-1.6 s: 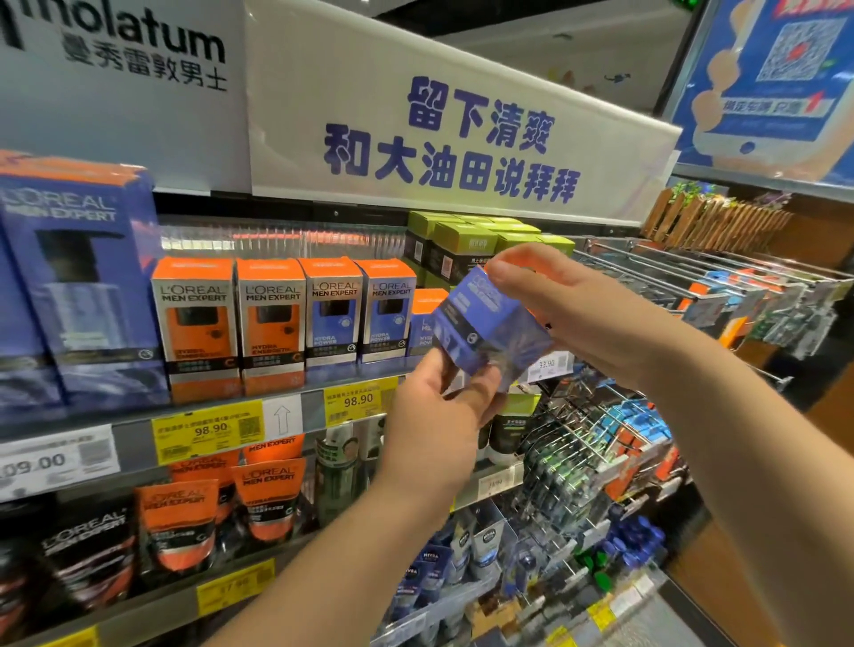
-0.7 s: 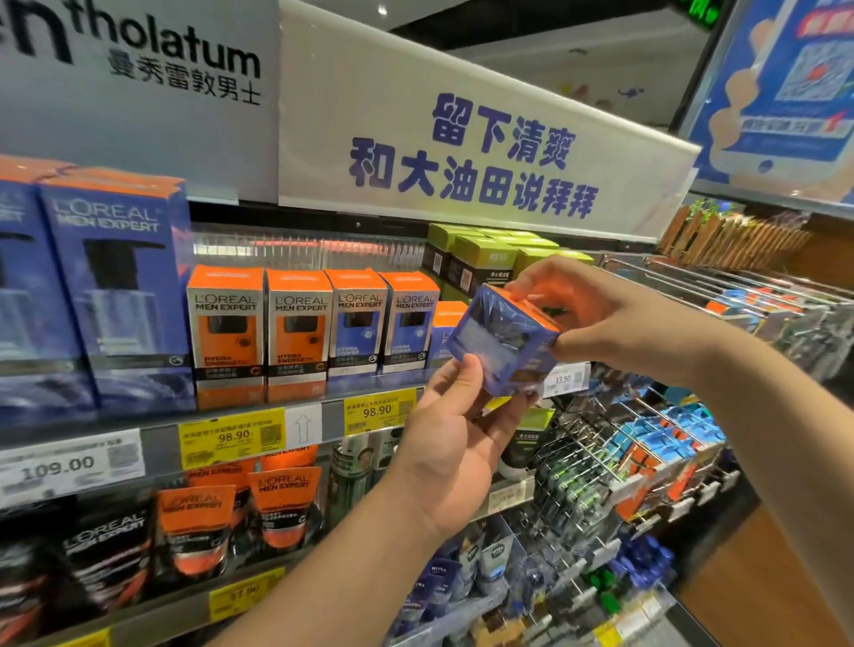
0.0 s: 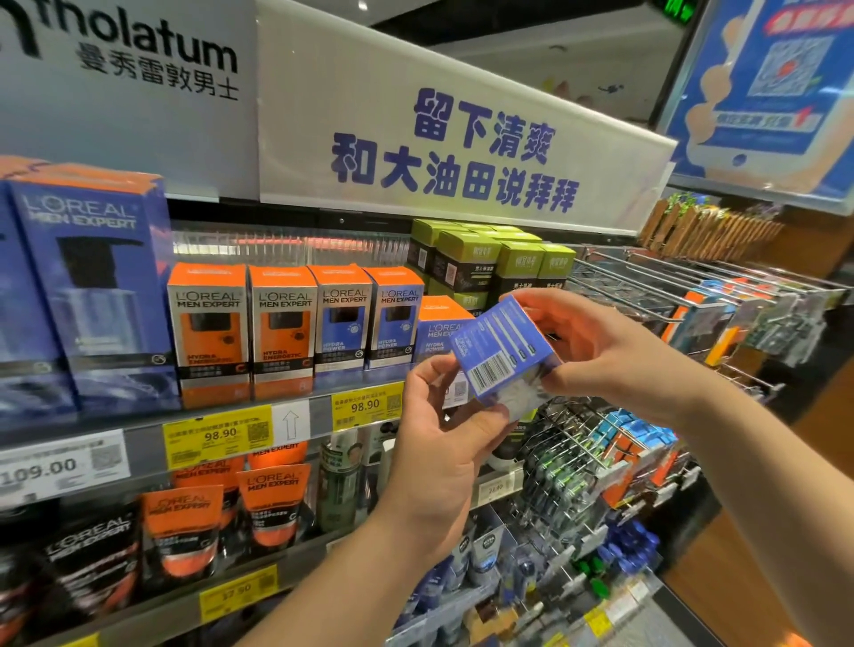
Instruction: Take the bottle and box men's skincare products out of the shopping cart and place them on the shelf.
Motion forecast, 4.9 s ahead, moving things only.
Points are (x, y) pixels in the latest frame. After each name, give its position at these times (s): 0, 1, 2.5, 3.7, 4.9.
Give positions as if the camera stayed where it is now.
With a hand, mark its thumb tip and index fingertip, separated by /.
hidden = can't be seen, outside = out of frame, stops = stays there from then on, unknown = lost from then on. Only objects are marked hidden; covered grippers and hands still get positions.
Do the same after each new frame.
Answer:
blue L'Oreal box with orange top: (499, 354) (554, 381) (447, 274) hidden hidden
left hand: (511, 413)/(470, 364) (584, 433)/(530, 375) (443, 372)/(448, 346) outside outside
right hand: (543, 384)/(504, 307) (541, 318)/(543, 365) (456, 276)/(428, 233) outside outside

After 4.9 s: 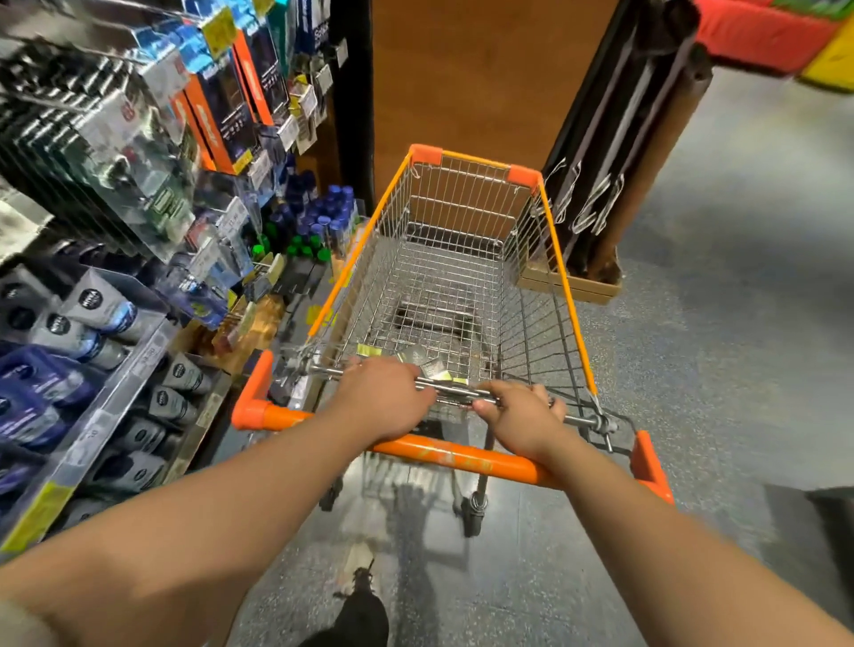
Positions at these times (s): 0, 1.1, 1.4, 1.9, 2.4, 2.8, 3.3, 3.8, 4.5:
wire shopping cart with orange trim: (447, 313) (456, 233) stops
short green and black skincare box: hidden (441, 315) (441, 315) (438, 317) (444, 237) (401, 116) outside outside outside
left hand: (432, 388)/(417, 375) (444, 255)/(425, 271) (430, 281)/(412, 291) (417, 302)/(413, 309) (426, 244)/(421, 254) (375, 110)/(381, 83) outside outside outside
right hand: (474, 397)/(478, 386) (487, 284)/(492, 294) (455, 304)/(464, 308) (427, 323)/(448, 317) (446, 234)/(454, 223) (412, 99)/(398, 119) outside outside outside

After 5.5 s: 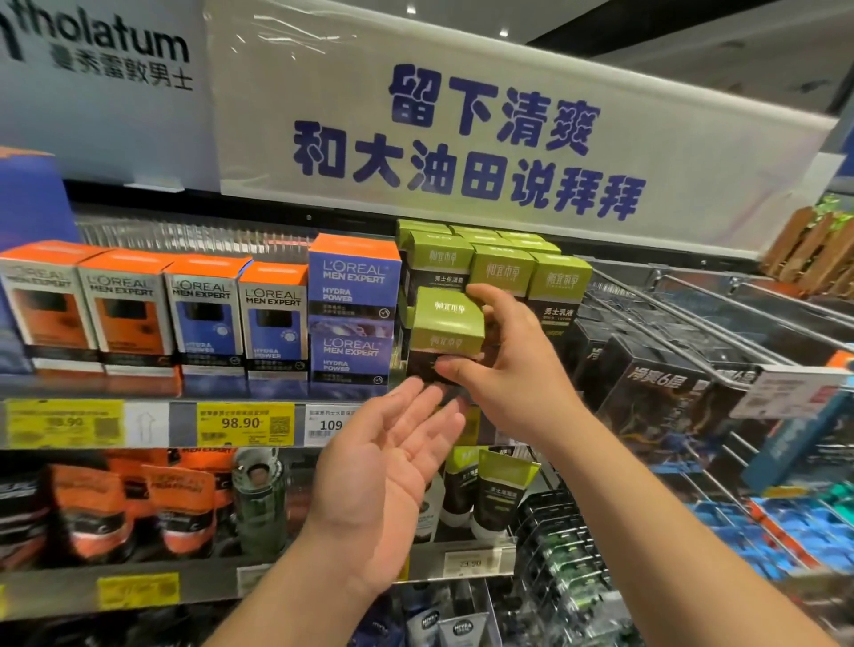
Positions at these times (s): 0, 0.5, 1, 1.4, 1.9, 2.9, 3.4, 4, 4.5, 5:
left hand: (405, 394)/(422, 380) (401, 382)/(420, 366) (404, 379)/(427, 365) (520, 455)/(551, 448) outside outside outside outside outside outside
right hand: (441, 361)/(466, 284) (447, 355)/(446, 313) (464, 350)/(463, 322) (589, 458)/(581, 429) outside outside unknown

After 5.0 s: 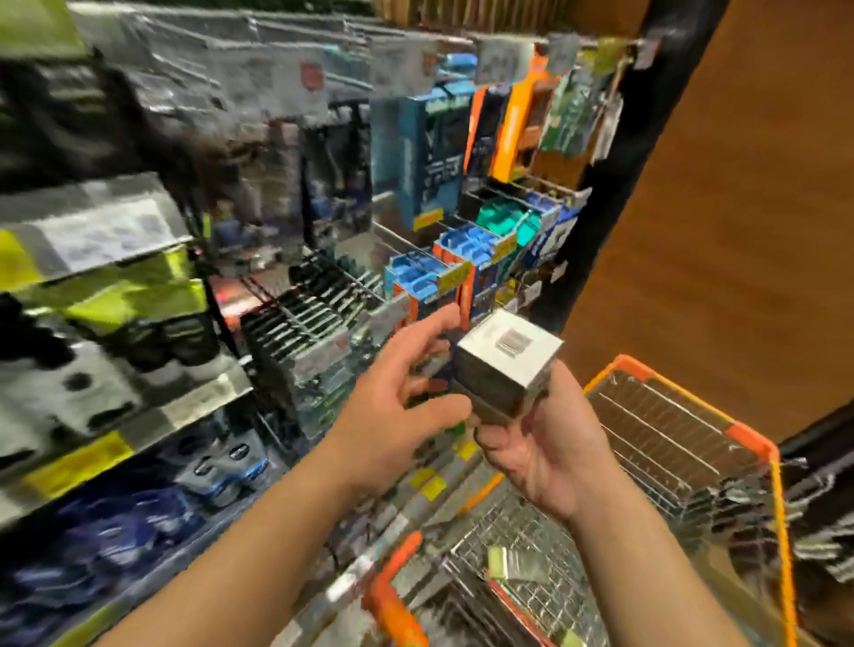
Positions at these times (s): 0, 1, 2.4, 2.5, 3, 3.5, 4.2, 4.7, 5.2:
short green and black skincare box: (504, 365) outside outside outside outside outside outside stops
left hand: (469, 402)/(461, 318) outside/(71, 289) outside outside outside outside outside/(29, 209) (474, 369)/(482, 351) (601, 478)/(602, 477)
right hand: (510, 358)/(453, 364) (74, 311)/(99, 283) outside outside outside outside (82, 201)/(50, 178) (504, 370)/(497, 374) (639, 506)/(632, 512)

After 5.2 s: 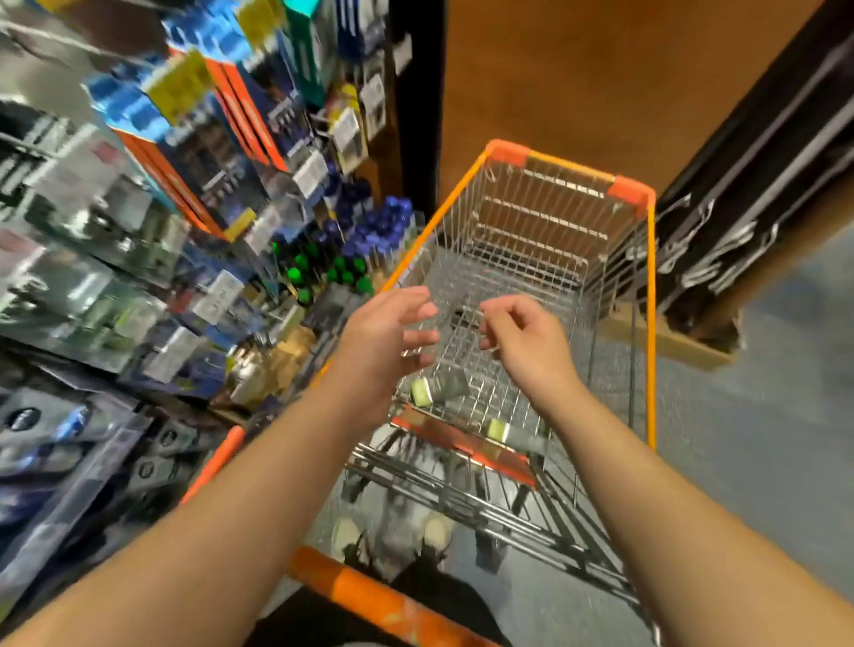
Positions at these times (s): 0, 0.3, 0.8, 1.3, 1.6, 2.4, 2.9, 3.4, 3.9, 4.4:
tall green and black lotion box: (515, 436) (511, 433) (505, 428) (496, 422) (484, 392) (219, 269) hidden hidden hidden hidden
left hand: (424, 294)/(431, 293) (464, 323)/(468, 328) (476, 343)/(481, 346) (460, 339)/(467, 345) (465, 318)/(471, 321) (166, 221)/(160, 138) outside unknown
right hand: (487, 307)/(481, 316) (496, 396)/(494, 394) (492, 437)/(503, 425) (503, 423)/(496, 414) (486, 398)/(485, 383) (227, 156)/(223, 87) unknown

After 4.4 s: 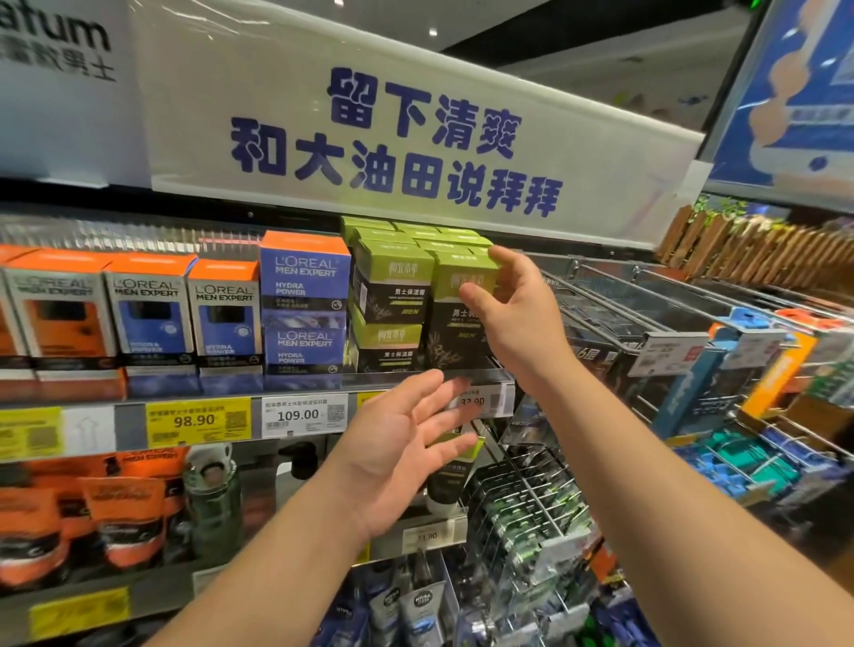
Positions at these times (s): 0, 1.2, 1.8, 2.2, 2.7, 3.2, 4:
left hand: (445, 375)/(457, 371) (487, 422)/(497, 412) (761, 641)/outside outside outside outside outside
right hand: (464, 282)/(488, 244) (517, 383)/(506, 361) outside outside outside outside outside

